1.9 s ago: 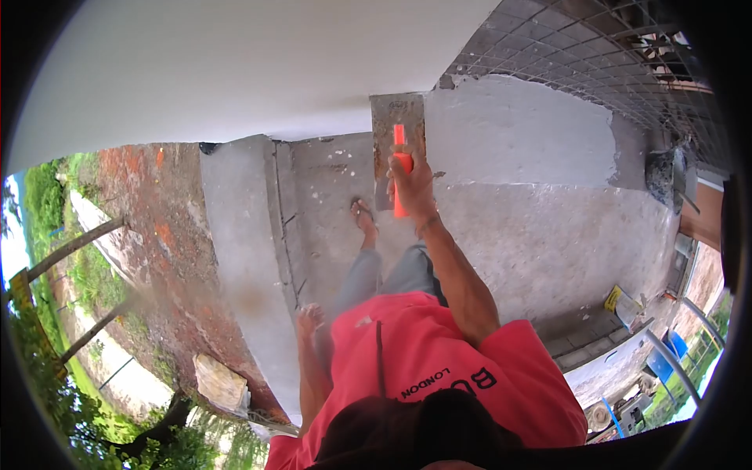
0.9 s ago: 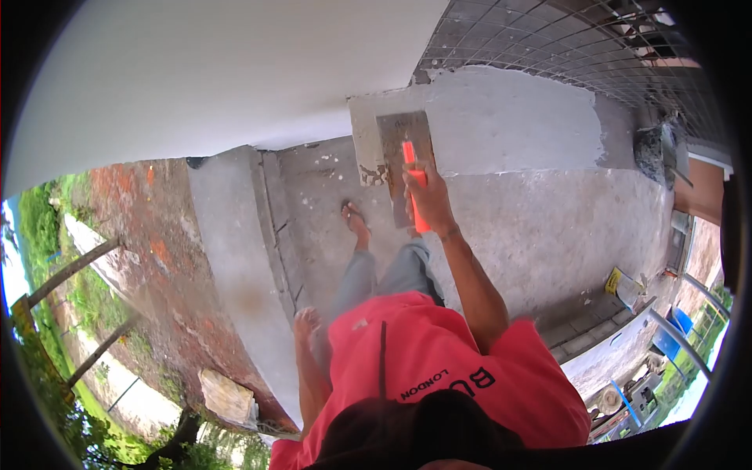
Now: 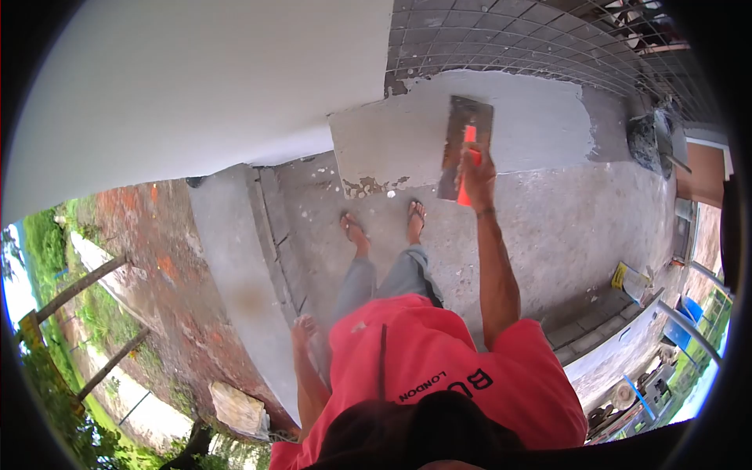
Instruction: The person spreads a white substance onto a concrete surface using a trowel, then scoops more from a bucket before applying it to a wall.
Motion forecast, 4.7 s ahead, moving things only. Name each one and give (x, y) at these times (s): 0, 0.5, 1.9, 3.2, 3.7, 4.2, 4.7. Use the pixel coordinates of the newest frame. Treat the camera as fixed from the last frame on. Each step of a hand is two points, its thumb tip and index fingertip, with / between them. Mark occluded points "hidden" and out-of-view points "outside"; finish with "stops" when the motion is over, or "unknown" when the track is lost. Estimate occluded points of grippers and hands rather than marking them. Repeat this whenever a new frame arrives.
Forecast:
steel trowel with orange handle: (466, 150) (411, 156) (411, 121) (443, 160) (459, 139) (501, 133) (486, 133)
left hand: (302, 316)/(307, 314) (287, 264)/(296, 266) (316, 323)/(323, 322) (305, 308)/(310, 307) (315, 300)/(319, 299) (331, 309)/(330, 305) (336, 304)/(336, 300)
right hand: (466, 151)/(464, 148) (407, 166)/(411, 158) (420, 122)/(426, 104) (441, 169)/(448, 154) (452, 154)/(462, 137) (491, 138)/(494, 129) (480, 144)/(483, 134)

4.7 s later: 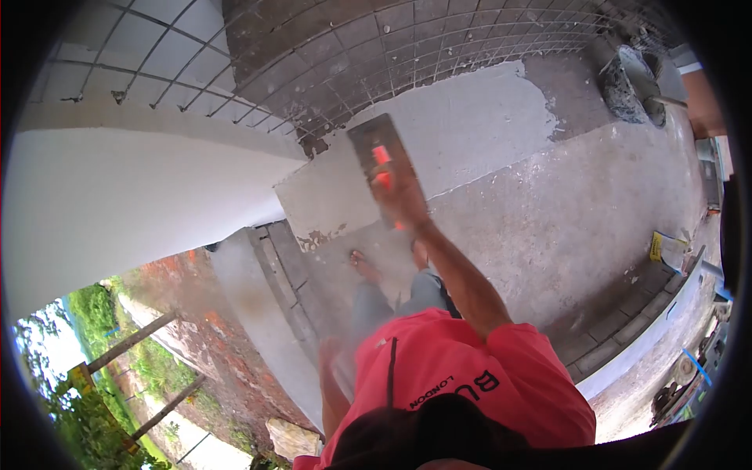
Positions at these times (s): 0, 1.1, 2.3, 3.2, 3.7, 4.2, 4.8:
steel trowel with orange handle: (384, 168) (520, 202) (435, 206) (485, 223) (316, 234) (471, 177) (479, 169)
left hand: (331, 338)/(333, 334) (329, 332)/(327, 328) (279, 339)/(284, 338) (294, 328)/(298, 327) (296, 335)/(298, 331) (318, 339)/(321, 337) (328, 339)/(327, 334)
right hand: (379, 182)/(382, 170) (524, 207)/(523, 199) (440, 205)/(439, 201) (484, 231)/(482, 228) (309, 251)/(312, 233) (473, 184)/(477, 170) (476, 188)/(491, 161)

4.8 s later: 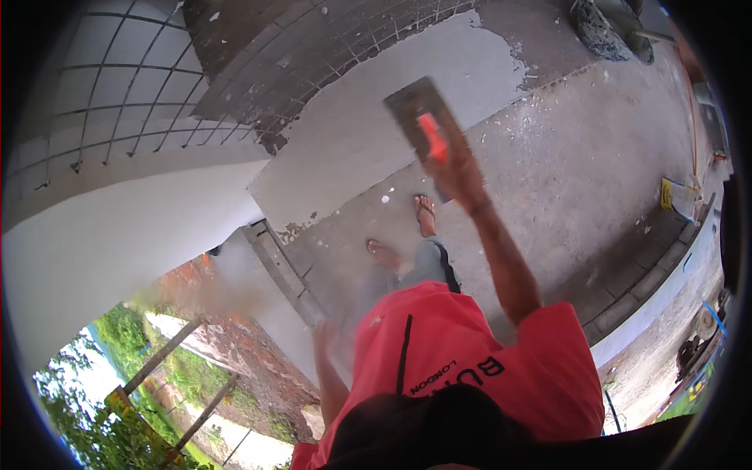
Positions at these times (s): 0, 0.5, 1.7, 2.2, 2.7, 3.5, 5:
steel trowel with orange handle: (430, 135) (416, 133) (327, 225) (330, 163) (319, 230) (277, 252) (479, 134)
left hand: (327, 323)/(328, 318) (321, 312)/(326, 310) (319, 328)/(325, 324) (352, 365)/(355, 362) (354, 355)/(360, 352) (339, 359)/(342, 355) (347, 360)/(352, 357)
right hand: (431, 155)/(442, 124) (417, 146)/(412, 127) (331, 230)/(334, 209) (333, 167)/(340, 148) (327, 236)/(327, 220) (284, 255)/(274, 242) (480, 130)/(477, 128)

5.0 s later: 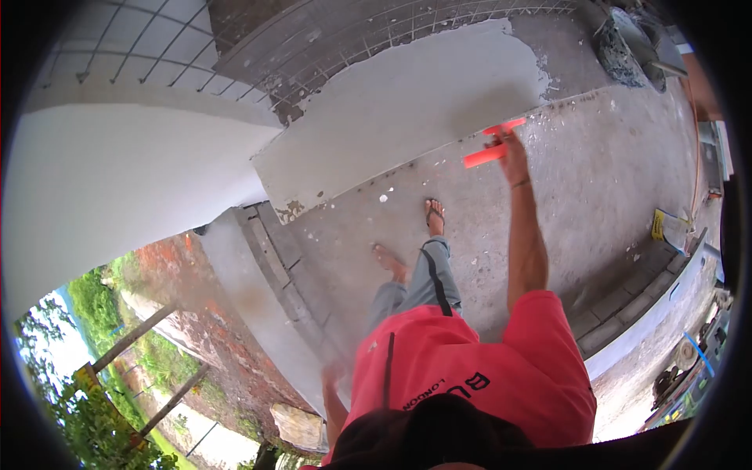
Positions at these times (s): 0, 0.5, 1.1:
steel trowel with orange handle: (501, 134) (544, 140) (358, 153)
left hand: (333, 359)/(338, 356) (337, 337)/(338, 333) (370, 340)/(375, 333)
right hand: (503, 130)/(499, 128) (548, 143)/(548, 142) (372, 151)/(370, 134)

